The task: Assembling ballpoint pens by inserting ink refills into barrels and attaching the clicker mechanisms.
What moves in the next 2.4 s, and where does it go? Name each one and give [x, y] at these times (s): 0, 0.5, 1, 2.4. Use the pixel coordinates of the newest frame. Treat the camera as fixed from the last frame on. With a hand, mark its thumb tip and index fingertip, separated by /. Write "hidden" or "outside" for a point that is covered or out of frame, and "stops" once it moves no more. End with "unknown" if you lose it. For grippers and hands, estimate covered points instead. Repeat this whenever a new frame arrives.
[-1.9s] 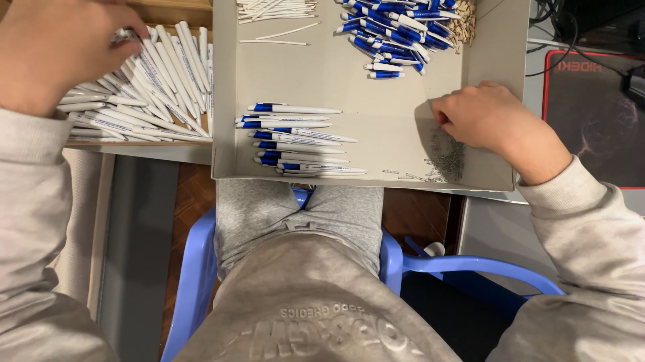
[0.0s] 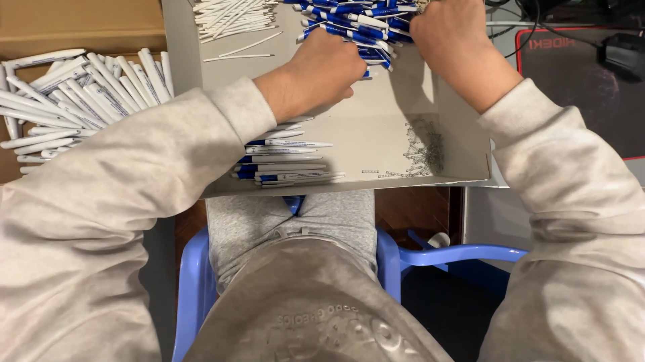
small beige clicker insert: hidden hidden [345, 9] [325, 37]
left hand: [349, 91]/[336, 81] [340, 71]/[344, 79] [312, 50]/[307, 38] [308, 57]/[303, 48]

